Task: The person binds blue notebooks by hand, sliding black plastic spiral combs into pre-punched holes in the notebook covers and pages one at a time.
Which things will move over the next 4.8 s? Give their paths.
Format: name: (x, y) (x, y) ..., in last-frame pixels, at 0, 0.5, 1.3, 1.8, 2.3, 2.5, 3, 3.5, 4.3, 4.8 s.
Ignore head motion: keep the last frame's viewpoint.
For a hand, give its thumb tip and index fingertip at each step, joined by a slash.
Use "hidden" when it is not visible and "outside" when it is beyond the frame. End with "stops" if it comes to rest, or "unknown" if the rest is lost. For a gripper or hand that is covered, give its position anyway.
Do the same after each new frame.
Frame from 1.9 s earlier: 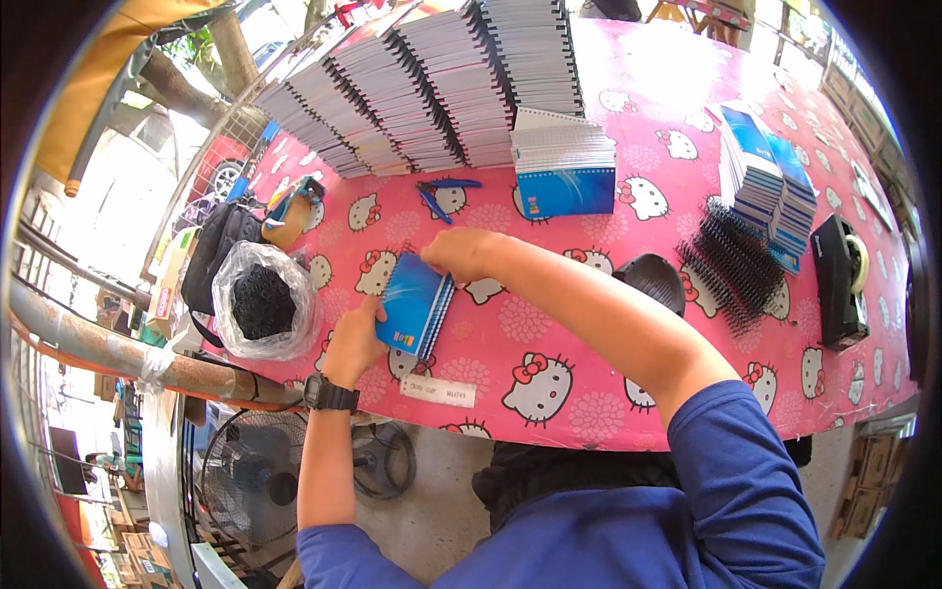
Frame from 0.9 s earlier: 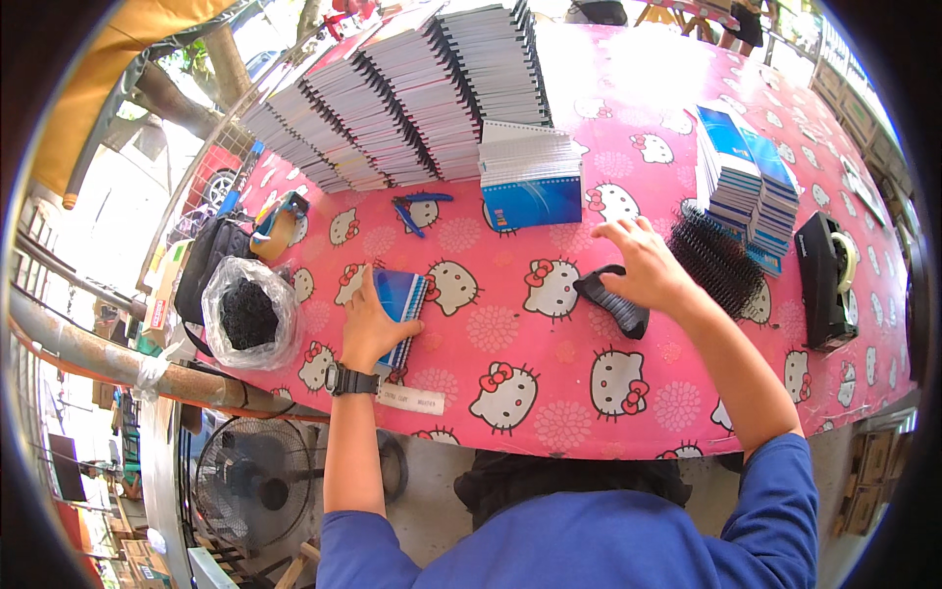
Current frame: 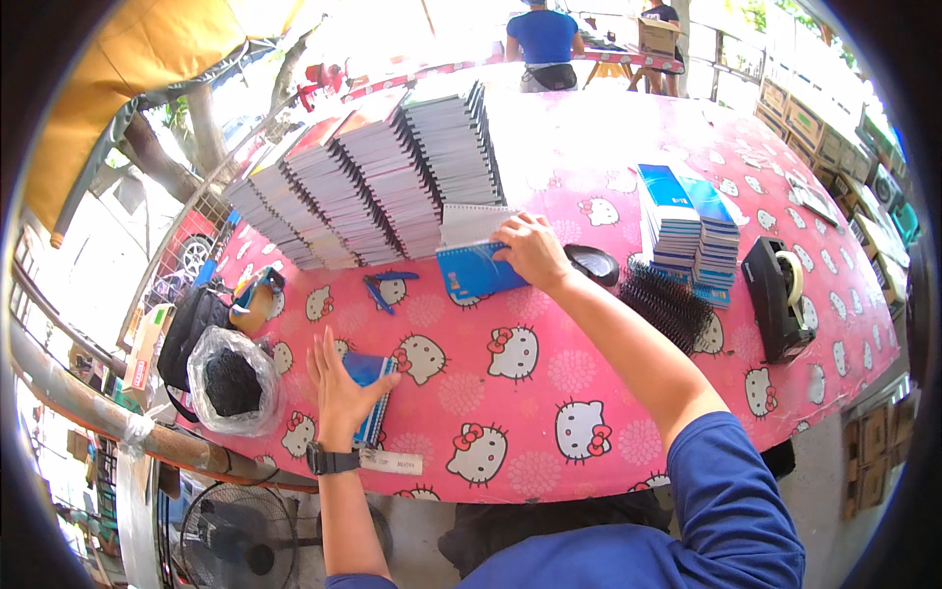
black curved rubber pad: (592, 264) (592, 264) (592, 264) (592, 264) (592, 264) (592, 264) (592, 264) (558, 326) (585, 379) (585, 364)
blue notebook: (483, 269) (525, 369) (529, 384) (532, 385) (531, 386) (529, 389) (526, 393) (525, 400) (532, 401) (522, 386)
black plastic spiral coil: hidden hidden (611, 355) (612, 361) (607, 372) (606, 375) (628, 403) (614, 411) (607, 410) (586, 390)
left hand: (394, 380)/(328, 329) (521, 369)/(536, 346) (543, 383)/(548, 369) (545, 385)/(549, 372) (553, 391)/(551, 370) (562, 393)/(557, 370) (580, 397)/(570, 383) (576, 409)/(569, 393) (538, 415)/(527, 396) (541, 394)/(467, 330)
right hand: (499, 259)/(496, 241) (544, 376)/(544, 352) (602, 362)/(593, 347) (598, 373)/(594, 361) (596, 382)/(582, 347) (591, 374)/(572, 346) (612, 284)/(591, 262) (558, 363)/(539, 319) (601, 391)/(579, 385) (599, 355)/(573, 366)

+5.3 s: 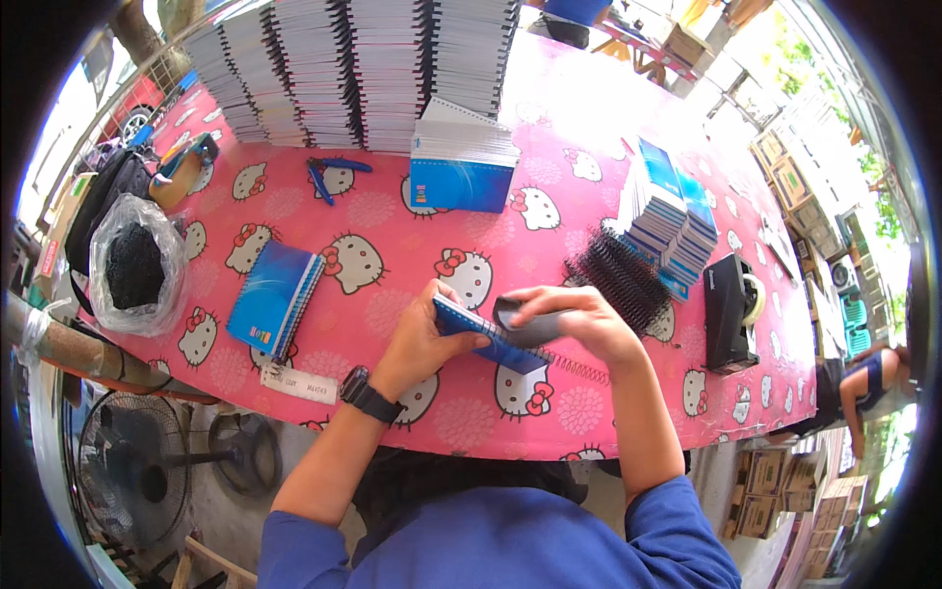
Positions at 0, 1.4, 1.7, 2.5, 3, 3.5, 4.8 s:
black curved rubber pad: (528, 321) (527, 266) (527, 266) (524, 274) stops
blue notebook: (487, 336) (475, 334) (462, 342) (286, 303) (273, 294) stops
blue notebook: (461, 186) (461, 186) (461, 186) (461, 186) (467, 182) (453, 334) (444, 340)
black plastic spiral coil: (533, 350) (478, 326) (463, 325) (301, 304) stops
black plastic spiral coil: hidden hidden hidden hidden (590, 287) (588, 282) (555, 348)
left hand: (481, 343)/(454, 308) (474, 334)/(458, 319) (460, 337)/(444, 321) (322, 235)/(319, 225) (466, 168)/(476, 154) (454, 335)/(465, 319) (508, 358)/(504, 338)
right hand: (539, 313)/(521, 310) (469, 344)/(488, 309) (460, 335)/(464, 316) (525, 315)/(526, 288) (588, 288)/(591, 279) (591, 285)/(596, 277) (526, 290)/(518, 245)

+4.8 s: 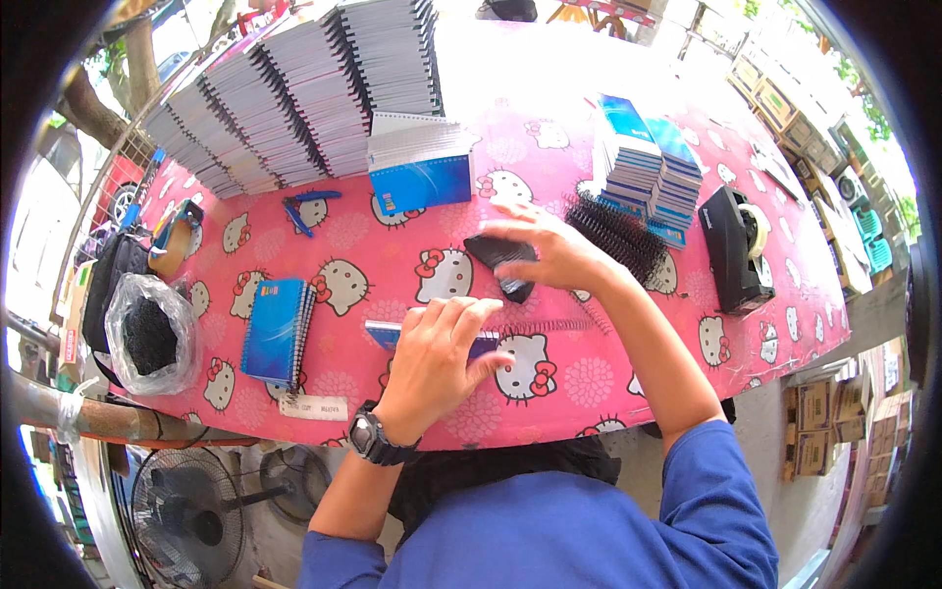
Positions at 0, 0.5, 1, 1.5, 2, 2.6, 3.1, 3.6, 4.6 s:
black curved rubber pad: (503, 264) (495, 262) (495, 293) (476, 291) (424, 318) (468, 235) (468, 235) (457, 243) (479, 230)
blue notebook: (431, 340) (432, 345) (439, 337) (438, 337) (440, 335) (446, 326) (440, 346) (271, 316) (259, 331)
black plastic spiral coil: (542, 325) (534, 361) (538, 357) (473, 327) (455, 325) (463, 301) (454, 321) (260, 291) (239, 329)
black plastic spiral coil: (592, 312) (592, 312) (592, 312) (592, 312) (592, 312) (592, 312) (592, 312) (592, 312) (607, 221)
left hand: (497, 345)/(488, 327) (481, 352)/(461, 329) (460, 352)/(441, 315) (448, 336)/(403, 314) (451, 337)/(410, 315) (457, 318)/(432, 306) (451, 339)/(433, 325) (248, 337)/(238, 332) (422, 201)/(417, 167)
right hand: (507, 274)/(489, 232) (504, 293)/(493, 260) (513, 320)/(495, 308) (491, 306)/(481, 285) (443, 321)/(436, 295) (440, 328)/(444, 291) (446, 337)/(458, 314) (453, 302)/(440, 234) (555, 208)/(541, 198)

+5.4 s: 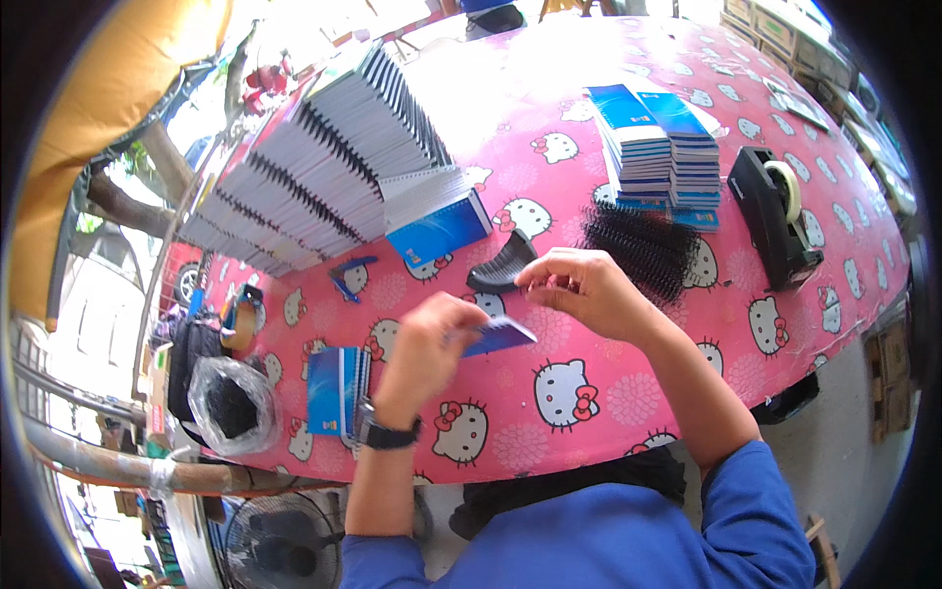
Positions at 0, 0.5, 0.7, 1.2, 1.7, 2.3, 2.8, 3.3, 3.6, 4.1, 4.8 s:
black curved rubber pad: (502, 265) (502, 265) (502, 265) (502, 265) (502, 265) (502, 265) (502, 269) (529, 304) (573, 346) (567, 329) (544, 323)
blue notebook: (480, 336) (482, 364) (484, 367) (482, 369) (486, 375) (487, 377) (485, 381) (491, 388) (497, 367) (496, 349) (497, 336)
black plastic spiral coil: (556, 284) (567, 331) (573, 333) (574, 376) (575, 351) (568, 362) (583, 369) (591, 397) (589, 372) (582, 349) (548, 351)
left hand: (473, 329)/(478, 314) (508, 365)/(511, 350) (513, 365)/(516, 352) (512, 367)/(512, 356) (528, 375)/(523, 359) (530, 375)/(525, 360) (555, 388)/(540, 371) (531, 394)/(513, 383) (526, 370)/(514, 364) (516, 353)/(505, 341) (512, 344)/(479, 316)
right hand: (534, 297)/(528, 285) (553, 337)/(541, 332) (562, 344)/(549, 333) (587, 377)/(574, 338) (565, 357)/(545, 338) (562, 371)/(532, 322) (511, 302)/(519, 236) (537, 330)/(532, 289) (620, 341)/(570, 337) (586, 339)/(559, 320) (556, 331)/(534, 316)

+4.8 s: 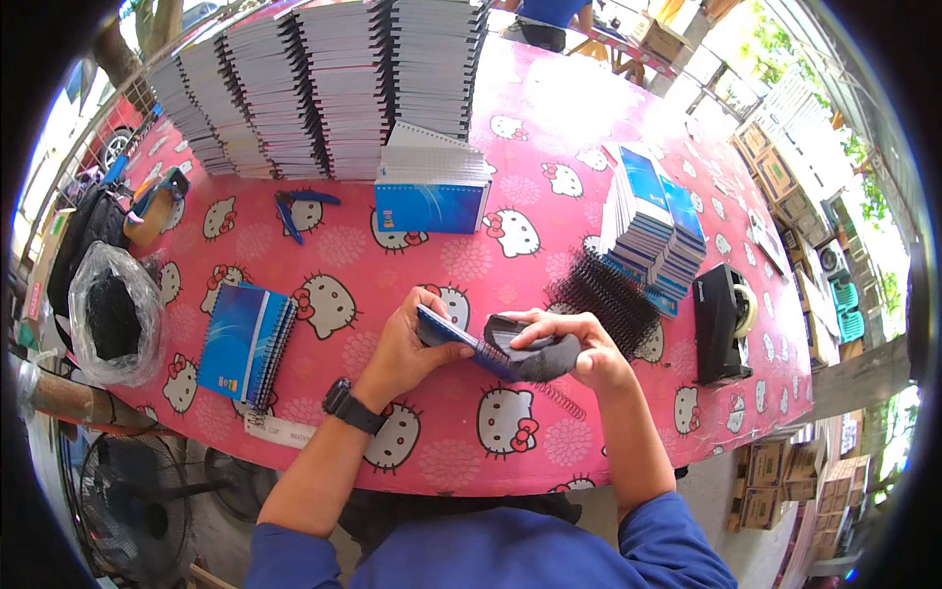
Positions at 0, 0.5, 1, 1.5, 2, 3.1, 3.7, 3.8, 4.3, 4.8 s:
black curved rubber pad: (531, 349) (525, 331) (491, 294) (520, 285) (520, 285) (508, 301) (487, 277) stops
blue notebook: (468, 343) (486, 344) (489, 344) (501, 366) (486, 397) (256, 342) (242, 331) stops
blue notebook: (428, 208) (428, 208) (428, 208) (428, 208) (428, 208) (428, 208) (432, 203) (431, 198) (435, 343) (459, 336)
black plastic spiral coil: (530, 378) (531, 361) (507, 341) (511, 345) (488, 384) (276, 350) (269, 339) stops
left hand: (469, 354)/(442, 311) (478, 346)/(455, 310) (474, 345)/(458, 315) (476, 357)/(464, 337) (476, 384)/(468, 369) (300, 265)/(273, 221) (431, 190)/(438, 169) (425, 180)/(433, 164) (433, 339)/(444, 322) (476, 343)/(497, 325)
right hand: (542, 361)/(511, 335) (555, 343)/(521, 317) (501, 325)/(497, 288) (481, 360)/(493, 329) (470, 397)/(490, 365) (495, 320)/(501, 292) (523, 284)/(527, 270) (550, 270)/(552, 261) (476, 362)/(525, 291) (550, 317)/(560, 298)

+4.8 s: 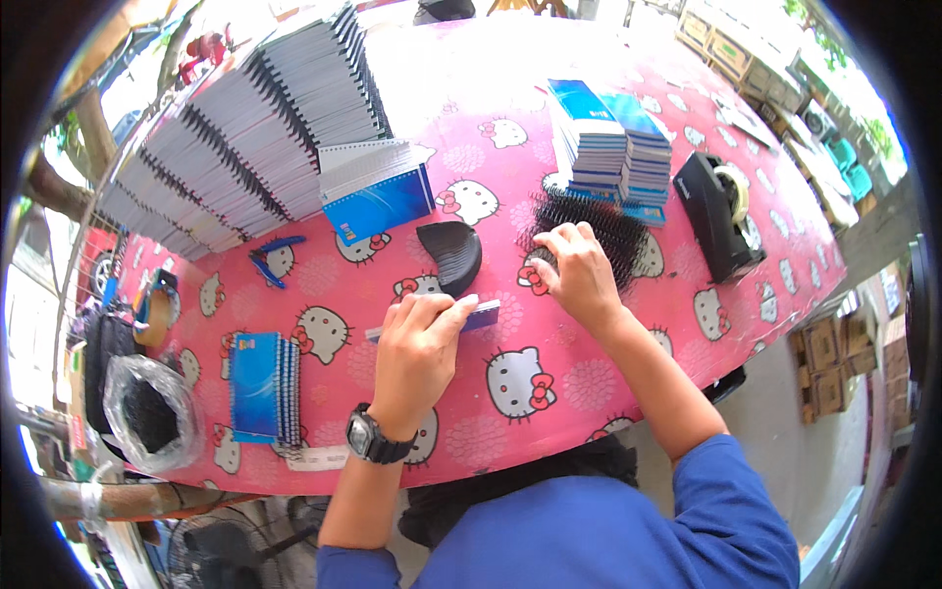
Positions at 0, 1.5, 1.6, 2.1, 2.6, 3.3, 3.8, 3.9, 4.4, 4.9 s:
black curved rubber pad: (452, 255) (452, 255) (452, 255) (452, 255) (443, 264) (493, 297) (498, 288) (522, 293) (508, 328) (501, 321)
blue notebook: (437, 321) (429, 327) (430, 327) (430, 334) (426, 336) (435, 343) (439, 336) (440, 338) (440, 342) (456, 339)
black plastic spiral coil: (540, 261) (528, 316) (530, 315) (521, 319) (534, 351) (537, 382) (541, 348) (541, 352) (520, 350) (509, 346)
left hand: (456, 322)/(469, 298) (468, 329)/(464, 316) (470, 330)/(466, 317) (494, 338)/(486, 316) (496, 346)/(485, 329) (485, 369)/(464, 340) (465, 349)/(442, 327) (467, 350)/(443, 332) (468, 356)/(446, 334) (456, 349)/(417, 321)
right hand: (531, 270)/(533, 248) (518, 329)/(503, 313) (518, 334)/(504, 316) (506, 333)/(485, 297) (480, 297)/(436, 248) (515, 320)/(501, 284) (507, 315)/(495, 277) (548, 318)/(507, 300) (525, 348)/(491, 325) (518, 342)/(483, 318)

